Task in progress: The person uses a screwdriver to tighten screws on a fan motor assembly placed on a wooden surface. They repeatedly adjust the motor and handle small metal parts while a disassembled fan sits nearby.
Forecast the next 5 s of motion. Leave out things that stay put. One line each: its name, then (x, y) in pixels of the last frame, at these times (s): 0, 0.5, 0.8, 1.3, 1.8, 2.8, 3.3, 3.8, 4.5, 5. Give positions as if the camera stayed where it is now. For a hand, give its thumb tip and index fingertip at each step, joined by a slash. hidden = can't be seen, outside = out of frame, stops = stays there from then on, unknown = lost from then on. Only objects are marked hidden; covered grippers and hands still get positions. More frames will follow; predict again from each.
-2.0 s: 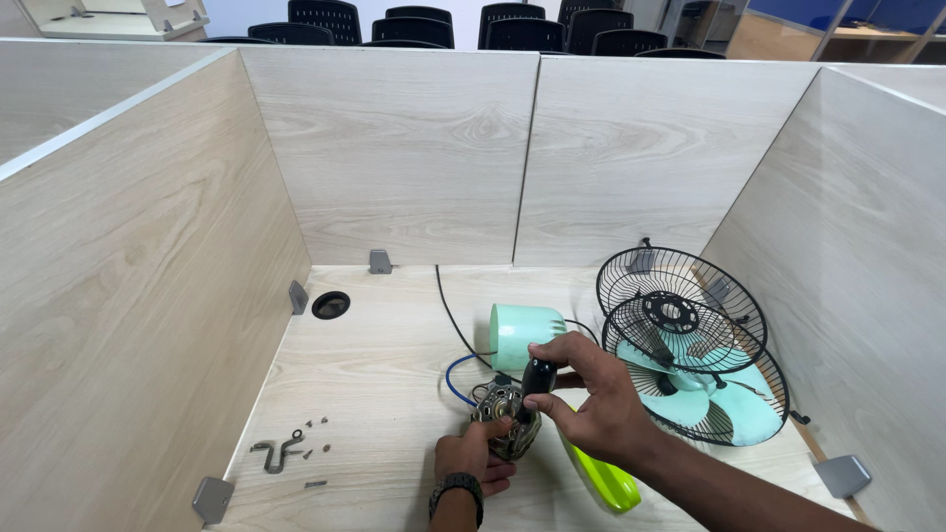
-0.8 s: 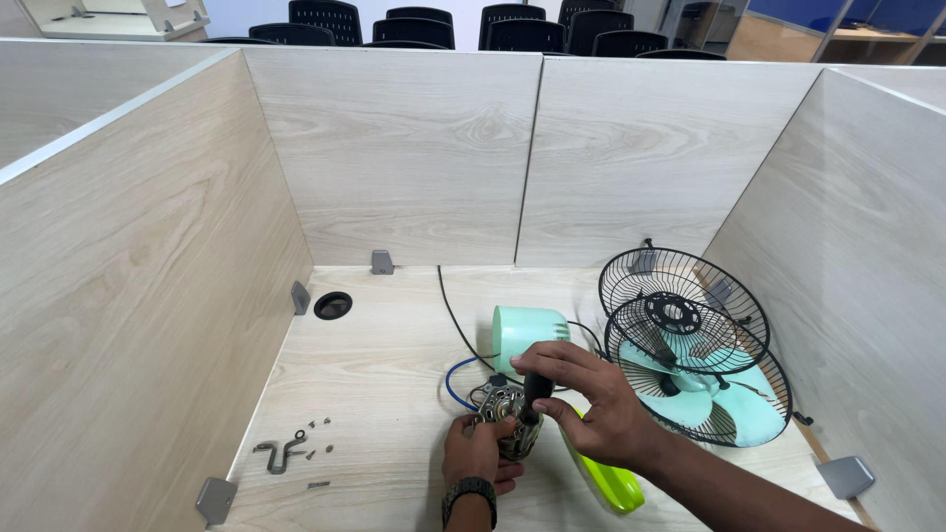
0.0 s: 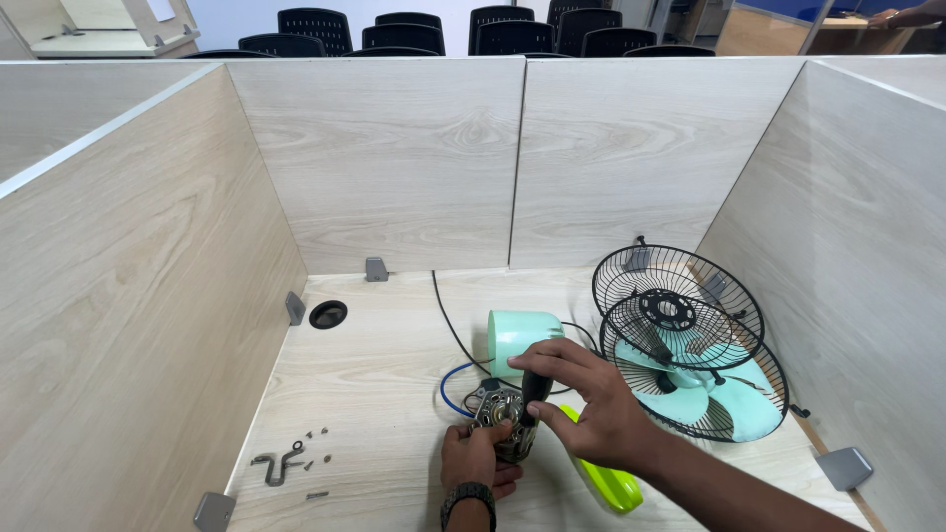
metal fan motor: (503, 424) (501, 423) (501, 423) (504, 421) (505, 422) (504, 422) (504, 421) (503, 420) (504, 419) (481, 421)
right hand: (533, 415)/(514, 368) (527, 411)/(520, 371) (539, 404)/(527, 351) (539, 405)/(531, 372) (549, 420)/(526, 386) (542, 419)/(527, 375) (544, 419)/(528, 386) (535, 416)/(522, 371) (529, 403)/(527, 361) (510, 395)/(504, 345)

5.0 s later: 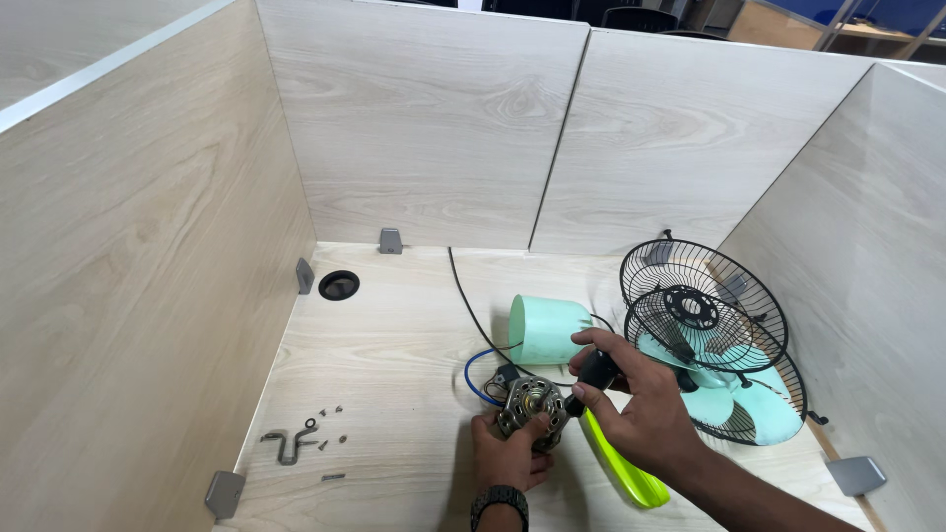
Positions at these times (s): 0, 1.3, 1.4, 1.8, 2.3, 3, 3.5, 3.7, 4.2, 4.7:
black-handled screwdriver: (587, 384) (476, 432) stops
metal fan motor: (534, 412) (543, 402) (543, 402) (543, 402) (543, 402) (543, 402) (543, 402) (543, 402) (547, 397) (572, 404)
long metal bolt: (333, 476) (333, 476) (333, 476) (377, 459) hidden hidden hidden hidden hidden hidden
left hand: (545, 418)/(501, 416) (367, 482)/(350, 459) (364, 477)/(350, 459) (383, 469)/(378, 474) (460, 464)/(464, 477) (381, 436)/(370, 429) (389, 430)/(380, 420) (394, 422)/(384, 413) (393, 417)/(390, 415) (393, 419)/(394, 414)
right hand: (578, 390)/(576, 339) (492, 464)/(507, 457) (490, 467)/(506, 460) (497, 483)/(494, 464) (465, 482)/(458, 466) (482, 490)/(471, 471) (490, 494)/(480, 476) (492, 496)/(479, 479) (531, 448)/(520, 434) (579, 458)/(570, 446)

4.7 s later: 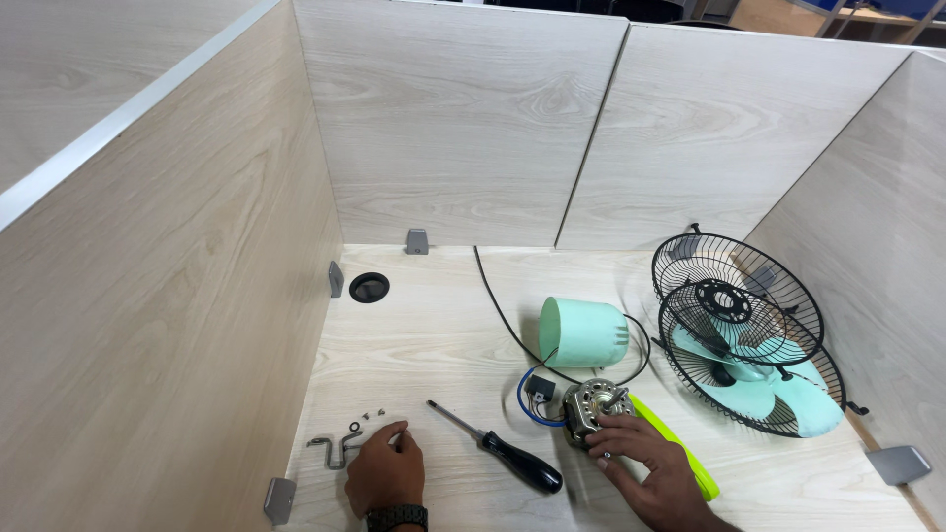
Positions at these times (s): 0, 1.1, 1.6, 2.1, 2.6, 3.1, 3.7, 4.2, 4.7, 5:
long metal bolt: hidden (618, 427) (609, 434) (608, 434) (598, 434) hidden hidden hidden hidden hidden
left hand: (404, 436)/(404, 430) (531, 429)/(529, 419) (536, 422)/(542, 415) (557, 428)/(556, 435) (573, 440)/(575, 444) (569, 407)/(572, 430) (576, 414)/(578, 427) (578, 418)/(578, 429) (598, 397)/(578, 427) (597, 401)/(578, 428)
right hand: (604, 468)/(595, 456) (620, 438)/(620, 416) (612, 445)/(615, 424) (612, 439)/(615, 426) (604, 439)/(609, 430) (606, 444)/(611, 434) (610, 451)/(615, 440) (613, 448)/(619, 438) stops

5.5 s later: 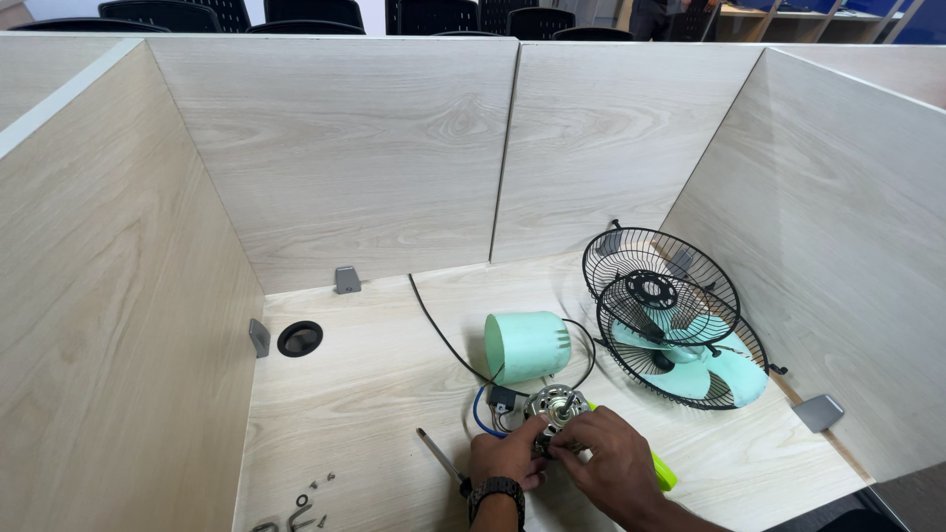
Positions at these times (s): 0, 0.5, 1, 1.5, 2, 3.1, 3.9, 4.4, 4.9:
black-handled screwdriver: (464, 485) (464, 485) (464, 485) (464, 485) (464, 485) (466, 492) (561, 507) (611, 400) (604, 406)
right hand: (557, 452)/(562, 444) (565, 457)/(568, 444) (563, 456)/(567, 443) (558, 459)/(550, 444) (559, 473)/(545, 450) (534, 525)/(525, 511) (599, 505)/(597, 473) (616, 400)/(619, 364) (603, 411)/(602, 368)

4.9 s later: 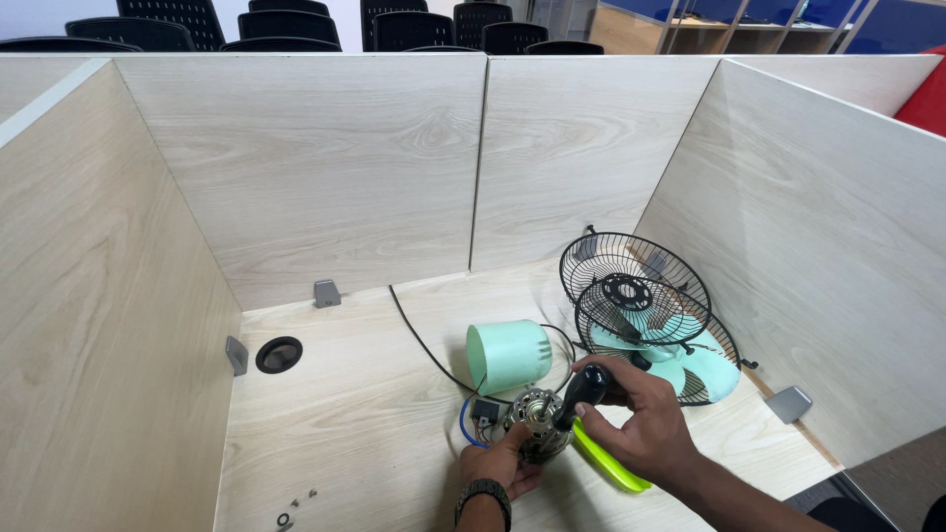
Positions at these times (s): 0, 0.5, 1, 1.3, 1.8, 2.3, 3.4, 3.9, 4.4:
black-handled screwdriver: (575, 402) (566, 397) (561, 391) (561, 393) (559, 390) (562, 389) stops
right hand: (580, 410)/(578, 368) (566, 406)/(559, 350) (563, 392)/(559, 342) (566, 391)/(567, 348) (562, 386)/(560, 341) (569, 387)/(558, 353) (569, 379)/(556, 344) (558, 391)/(552, 354) (563, 382)/(553, 350)

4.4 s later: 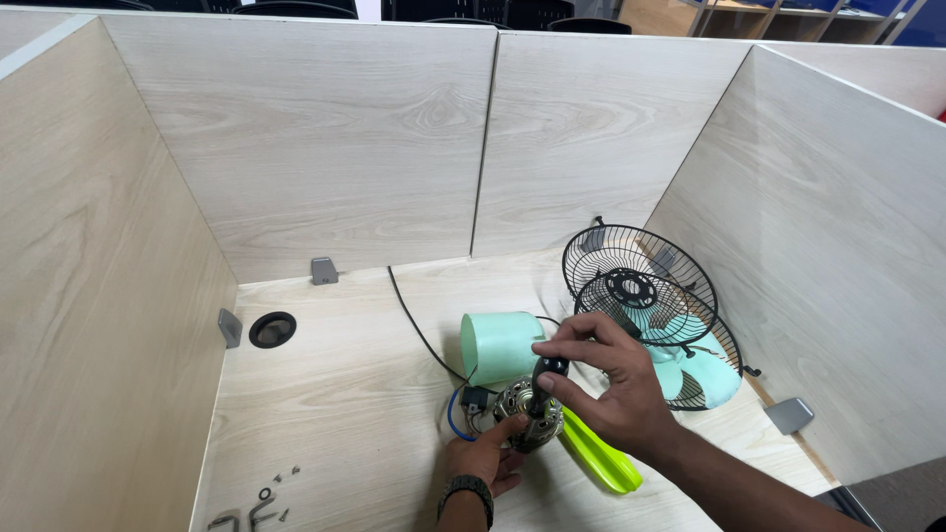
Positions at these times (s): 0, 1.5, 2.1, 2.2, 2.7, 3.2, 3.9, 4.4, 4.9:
right hand: (545, 387)/(537, 352) (548, 386)/(554, 355) (564, 383)/(561, 354) (564, 383)/(563, 353) (553, 394)/(551, 365) (554, 391)/(550, 352) (553, 395)/(551, 353) (560, 399)/(551, 358) (560, 388)/(555, 353)

